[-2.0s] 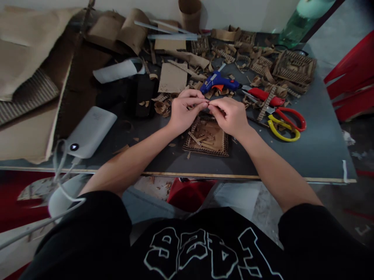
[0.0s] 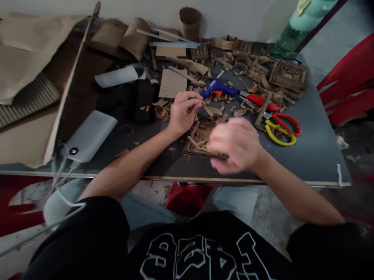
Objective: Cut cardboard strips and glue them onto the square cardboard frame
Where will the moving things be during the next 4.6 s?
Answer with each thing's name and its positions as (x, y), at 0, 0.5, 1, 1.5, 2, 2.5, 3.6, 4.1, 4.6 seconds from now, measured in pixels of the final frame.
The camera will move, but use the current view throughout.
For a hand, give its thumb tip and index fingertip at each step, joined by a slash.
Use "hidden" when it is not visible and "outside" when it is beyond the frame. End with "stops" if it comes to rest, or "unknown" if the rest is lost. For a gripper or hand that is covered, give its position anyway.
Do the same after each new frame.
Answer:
small rolled cardboard strip: (203, 103) (206, 106) (205, 107) (207, 106) stops
left hand: (201, 103)/(203, 105) (202, 104)/(203, 107) (202, 105)/(202, 110) (201, 101)/(203, 105) (205, 108)/(205, 109) (203, 107)/(202, 110) (205, 109)/(207, 112) stops
right hand: (207, 145)/(204, 131) (208, 108)/(205, 109) (208, 110)/(205, 112) (210, 109)/(206, 110) (211, 108)/(208, 109) (209, 111)/(206, 111) stops

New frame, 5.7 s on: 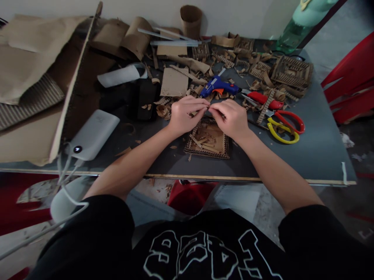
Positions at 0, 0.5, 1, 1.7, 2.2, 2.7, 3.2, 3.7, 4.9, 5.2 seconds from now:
left hand: (206, 107)/(210, 110) (206, 107)/(209, 110) (208, 107)/(209, 110) (207, 108)/(209, 111) (209, 108)/(213, 107) (207, 108)/(209, 109) (207, 108)/(207, 107) (209, 109)/(206, 108) (209, 109)/(205, 109) (214, 119)/(203, 117)
right hand: (210, 109)/(208, 110) (209, 110)/(208, 110) (210, 109)/(208, 110) (209, 110)/(208, 111) (210, 109)/(209, 110) (208, 110)/(209, 110) (209, 110)/(207, 109) (209, 111)/(206, 109) (210, 111)/(205, 109) (204, 118)/(205, 116)

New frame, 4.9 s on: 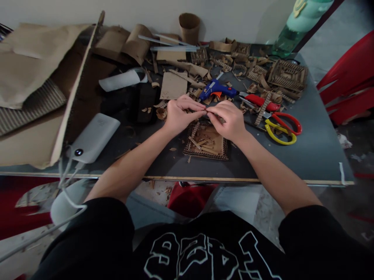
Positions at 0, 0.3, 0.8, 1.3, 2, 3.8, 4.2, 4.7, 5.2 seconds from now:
left hand: (207, 112)/(204, 112) (212, 121)/(202, 120) (213, 122)/(211, 111) (211, 118)/(210, 113) (207, 117)/(211, 111) (219, 120)/(223, 98) (212, 115)/(213, 107) (211, 113)/(211, 110) (209, 116)/(211, 111)
right hand: (208, 113)/(204, 111) (202, 121)/(204, 119) (206, 114)/(205, 119) (208, 113)/(208, 120) (206, 116)/(208, 121) (209, 112)/(205, 115) (212, 111)/(211, 118) (209, 114)/(210, 119) (205, 115)/(208, 117)

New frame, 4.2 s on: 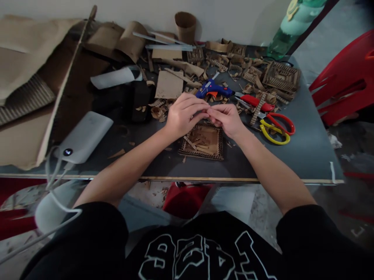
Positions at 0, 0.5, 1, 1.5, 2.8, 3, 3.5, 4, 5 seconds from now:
blue hot glue gun: (213, 87) (213, 87) (213, 87) (213, 87) (213, 87) (213, 87) (214, 76) (228, 90) (226, 92)
small rolled cardboard strip: (208, 110) (205, 110) (205, 112) (204, 111) (202, 112) (197, 104) (188, 93) (201, 112) (201, 114)
left hand: (206, 114)/(208, 107) (206, 113)/(206, 109) (204, 116)/(205, 111) (204, 115)/(204, 110) (202, 115)/(203, 111) (198, 107)/(196, 104) (187, 94)/(186, 93) (201, 115)/(198, 113) (202, 117)/(200, 114)
right hand: (206, 110)/(206, 117) (203, 113)/(205, 118) (200, 114)/(203, 116) (200, 112)/(205, 115) (197, 113)/(202, 118) (205, 92)/(210, 93) (211, 87)/(220, 81) (220, 98)/(229, 84) (220, 100)/(228, 83)

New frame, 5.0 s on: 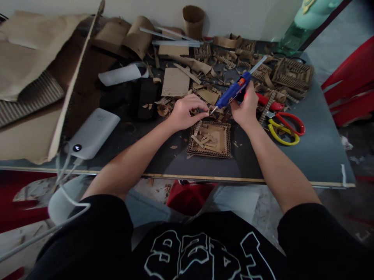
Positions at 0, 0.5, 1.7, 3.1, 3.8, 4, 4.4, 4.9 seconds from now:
blue hot glue gun: (234, 90) (234, 91) (234, 90) (217, 86) stops
small rolled cardboard strip: (209, 112) (210, 112) (209, 112) (200, 94) (213, 110) (214, 111) (214, 110) (211, 107)
left hand: (210, 115)/(207, 113) (210, 114)/(207, 112) (209, 114)/(207, 112) (200, 97)/(198, 95) (214, 115)/(212, 111) (214, 115)/(212, 111) (214, 115)/(212, 111) (213, 111)/(209, 108)
right hand: (228, 98)/(237, 80) (229, 100)/(238, 80) (230, 97)/(236, 78) (218, 98)/(224, 86) (213, 112)/(211, 111) (214, 112)/(211, 110) (216, 109)/(214, 107) (225, 101)/(221, 95)

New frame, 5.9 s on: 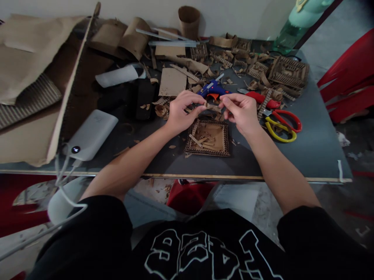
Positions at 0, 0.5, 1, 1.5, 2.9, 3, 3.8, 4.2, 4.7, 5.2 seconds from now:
right hand: (221, 97)/(219, 99) (226, 92)/(227, 106) (212, 106)/(217, 109) (214, 103)/(213, 110) (209, 109)/(212, 110) (209, 110)/(214, 111) (208, 113)/(215, 112) (208, 114)/(215, 113) (207, 114)/(215, 114) (209, 110)/(213, 113)

